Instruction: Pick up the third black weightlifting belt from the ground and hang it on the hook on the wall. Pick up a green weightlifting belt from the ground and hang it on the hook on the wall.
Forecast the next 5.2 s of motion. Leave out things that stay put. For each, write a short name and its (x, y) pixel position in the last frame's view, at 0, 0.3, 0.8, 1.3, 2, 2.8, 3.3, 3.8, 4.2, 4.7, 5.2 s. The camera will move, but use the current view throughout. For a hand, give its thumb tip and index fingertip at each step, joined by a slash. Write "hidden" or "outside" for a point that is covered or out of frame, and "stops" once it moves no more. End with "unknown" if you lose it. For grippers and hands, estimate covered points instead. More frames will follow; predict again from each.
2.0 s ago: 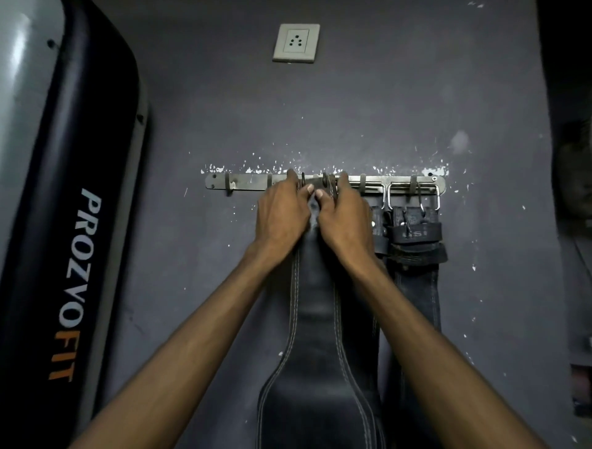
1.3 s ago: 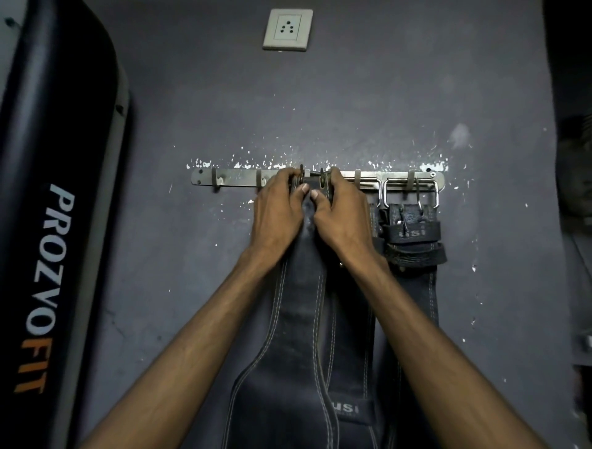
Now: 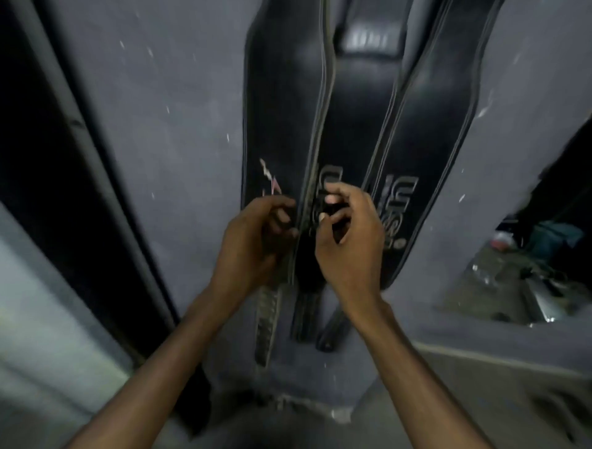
left hand: (292, 236)/(292, 208) (283, 376)/(283, 357) outside outside outside outside unknown
right hand: (324, 217)/(328, 188) (309, 365)/(310, 347) outside outside outside outside unknown

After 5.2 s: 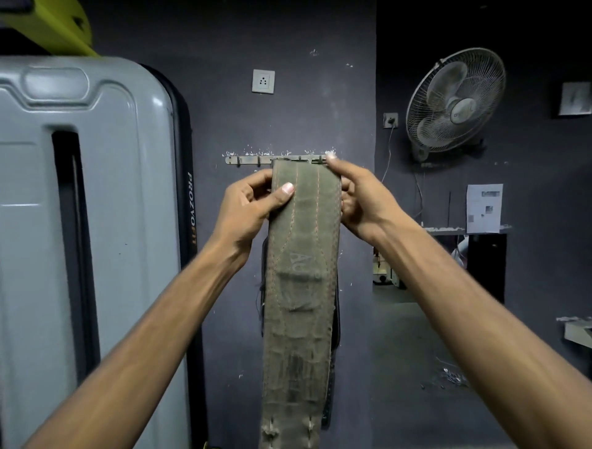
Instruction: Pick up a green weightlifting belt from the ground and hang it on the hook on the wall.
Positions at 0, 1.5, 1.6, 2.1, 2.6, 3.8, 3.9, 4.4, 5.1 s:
green weightlifting belt: (302, 259) (335, 286) (330, 289) (322, 297) (274, 277) (265, 228) (263, 230) (254, 243) (256, 381)
left hand: (290, 190)/(291, 179) (314, 208)/(316, 198) (310, 213)/(312, 203) (297, 213)/(305, 218) (266, 227)/(268, 218) (256, 167)/(249, 160) (257, 173)/(249, 165) (256, 204)/(247, 186) (242, 313)/(236, 299)
right hand: (324, 159)/(327, 180) (350, 186)/(342, 203) (340, 197)/(333, 201) (325, 234)/(323, 234) (283, 208)/(280, 221) (268, 162)/(269, 165) (268, 169)/(271, 168) (264, 190)/(270, 183) (260, 297)/(261, 289)

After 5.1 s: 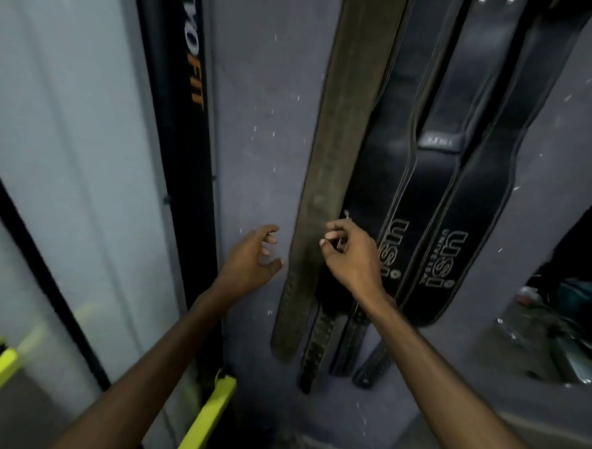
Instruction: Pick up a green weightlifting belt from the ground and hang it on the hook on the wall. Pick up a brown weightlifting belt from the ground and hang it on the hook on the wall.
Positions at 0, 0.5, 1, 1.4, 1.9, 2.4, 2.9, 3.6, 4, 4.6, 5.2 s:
brown weightlifting belt: hidden outside outside outside outside outside outside outside outside outside (551, 294)
left hand: (282, 264)/(275, 231) outside/(238, 439) outside outside outside outside outside unknown
right hand: (323, 241)/(327, 226) (282, 442)/(281, 431) outside outside outside outside outside unknown

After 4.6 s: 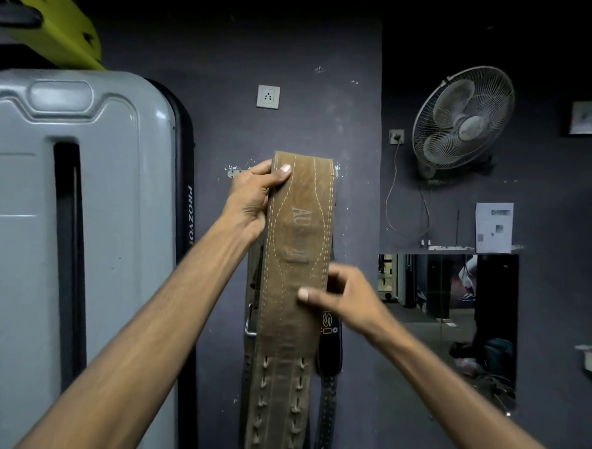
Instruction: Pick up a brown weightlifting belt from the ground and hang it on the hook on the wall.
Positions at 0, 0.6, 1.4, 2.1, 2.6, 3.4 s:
brown weightlifting belt: (296, 255) (291, 288) (320, 306) (283, 306) (239, 277) (245, 250)
left hand: (291, 176)/(295, 168) (279, 220)/(283, 206) (305, 231)/(306, 230) (268, 247)/(270, 236) (221, 234)/(230, 224) (227, 185)/(230, 185)
right hand: (301, 295)/(299, 279) (311, 192)/(309, 196) (322, 218)/(314, 218) (289, 211)/(288, 228) (250, 205)/(245, 213) (248, 189)/(252, 178)

